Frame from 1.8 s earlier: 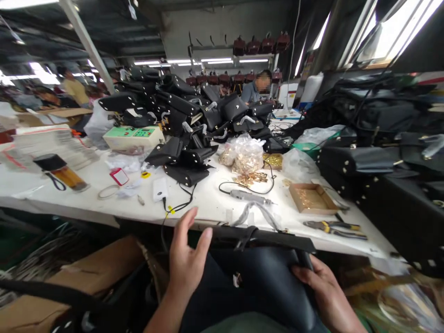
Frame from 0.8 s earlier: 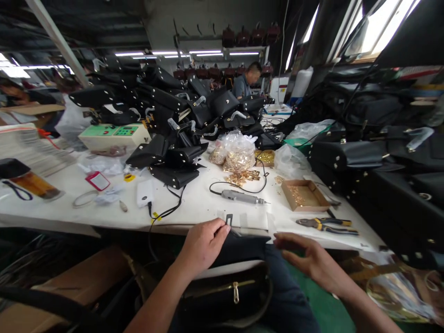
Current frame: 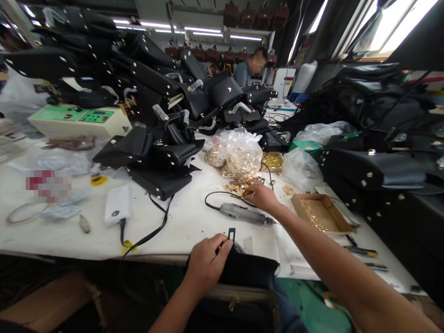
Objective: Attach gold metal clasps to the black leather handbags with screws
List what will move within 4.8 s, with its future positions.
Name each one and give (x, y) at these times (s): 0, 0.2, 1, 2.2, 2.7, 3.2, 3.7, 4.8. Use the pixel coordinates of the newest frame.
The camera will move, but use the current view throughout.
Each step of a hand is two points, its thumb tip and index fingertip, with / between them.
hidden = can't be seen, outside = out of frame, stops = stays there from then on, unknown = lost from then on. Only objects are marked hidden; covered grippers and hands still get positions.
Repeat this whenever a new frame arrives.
black leather handbag: (236, 289) (234, 289) (236, 328) outside stops
gold metal clasp: hidden (242, 184) (239, 226) (233, 274) (231, 277) (233, 270) stops
left hand: (229, 241)/(227, 254) (228, 241)/(224, 256) (231, 255)/(232, 260) (230, 281)/(229, 282) (228, 278)/(227, 279) (228, 275)/(228, 270) (228, 273)/(228, 269) (232, 277)/(232, 270)
right hand: (247, 196)/(245, 195) (246, 196)/(244, 194) (242, 228)/(240, 234) (239, 280)/(235, 285) (236, 287)/(232, 285) (237, 274)/(238, 281) (235, 269)/(236, 279) (238, 273)/(233, 280)

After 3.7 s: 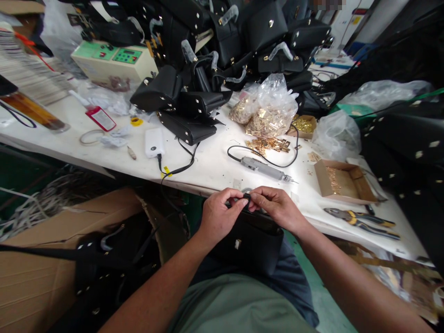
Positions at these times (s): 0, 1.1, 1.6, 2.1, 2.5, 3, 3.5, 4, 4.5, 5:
gold metal clasp: (248, 196) (249, 196) (251, 196) (252, 195) (254, 192) stops
left hand: (243, 201)/(243, 198) (247, 201)/(247, 198) (250, 201)/(250, 198) (251, 195)/(249, 194) (252, 194)/(254, 190) (248, 199)/(254, 196) (249, 199)/(252, 202) (249, 198)/(251, 200) (249, 199)/(251, 201) (248, 200)/(250, 203)
right hand: (251, 195)/(249, 205) (253, 199)/(247, 204) (257, 200)/(252, 206) (257, 201)/(250, 198) (259, 201)/(254, 197) (259, 199)/(254, 194) (259, 200)/(253, 194) (261, 199)/(256, 189) (259, 198)/(256, 197) (259, 201)/(260, 191)

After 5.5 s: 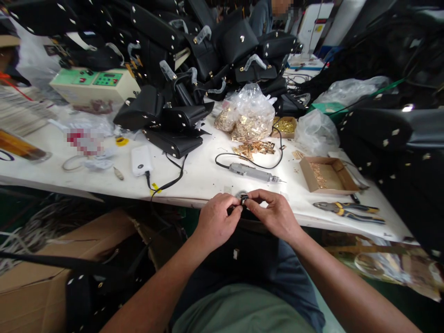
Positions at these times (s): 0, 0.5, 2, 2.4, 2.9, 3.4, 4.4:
black leather handbag: (243, 249) (243, 249) (244, 249) (243, 248) (243, 255) (251, 274) (252, 253)
gold metal clasp: (243, 199) (247, 198) (245, 200) (242, 198) (251, 209) (251, 232) (245, 227)
left hand: (239, 208)/(241, 210) (244, 201)/(250, 198) (242, 197)/(245, 202) (243, 197)/(245, 202) (248, 206)/(252, 211) (248, 247)/(255, 240) (246, 237)/(244, 240)
right hand: (247, 202)/(245, 205) (249, 203)/(248, 206) (248, 208)/(247, 195) (261, 202)/(254, 195) (254, 206)/(254, 212) (253, 236)/(253, 244) (247, 221)/(249, 229)

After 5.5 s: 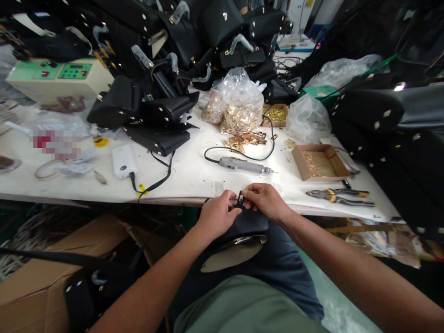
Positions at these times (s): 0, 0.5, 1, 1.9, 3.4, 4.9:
black leather handbag: (236, 235) (235, 227) (235, 226) (235, 220) (236, 213) (235, 225)
gold metal clasp: (241, 198) (240, 189) (238, 188) stops
left hand: (238, 210)/(237, 199) (237, 204)/(241, 198) (237, 202)/(241, 195) (237, 200)/(239, 194) (234, 195)/(241, 191) (237, 200)/(240, 194)
right hand: (241, 191)/(243, 198) (237, 182)/(240, 189) (238, 184)/(240, 188) (244, 185)/(240, 185) (283, 141)/(285, 137) (266, 183)/(266, 184)

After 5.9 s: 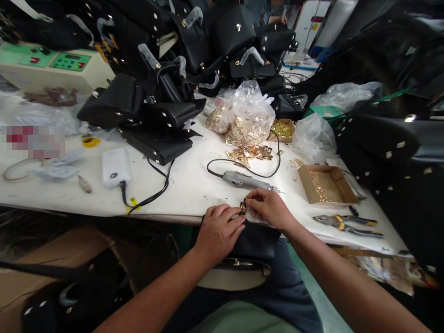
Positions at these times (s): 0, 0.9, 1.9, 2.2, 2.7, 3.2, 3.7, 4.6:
black leather handbag: (239, 253) (238, 250) (238, 248) (239, 246) stops
right hand: (246, 201)/(245, 202) (244, 204)/(244, 206) (246, 203)/(244, 206) (246, 203)/(245, 206) (246, 204)/(246, 207) (248, 211)/(246, 207) stops

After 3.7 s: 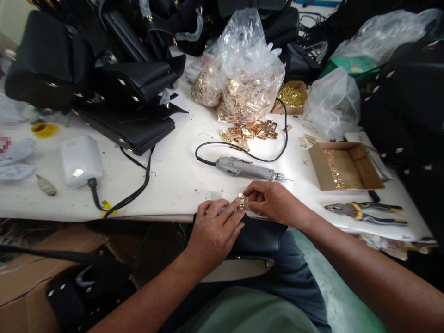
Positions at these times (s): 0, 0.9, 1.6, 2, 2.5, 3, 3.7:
black leather handbag: (238, 248) (239, 249) (235, 259) (237, 261) (237, 256) stops
grey electric screwdriver: (249, 170) (249, 170) (249, 170) (244, 169) (359, 112) (349, 113) (297, 169)
left hand: (240, 224)/(246, 211) (241, 224)/(246, 211) (241, 227)/(247, 212) (244, 229)/(247, 214) (245, 226)/(248, 214) (245, 223)/(249, 211) (250, 229)/(247, 214)
right hand: (247, 206)/(245, 201) (248, 203)/(245, 200) (248, 203)/(243, 199) (248, 179)/(248, 167) (352, 106)/(340, 118) (330, 109)/(330, 122) (284, 160)/(284, 171)

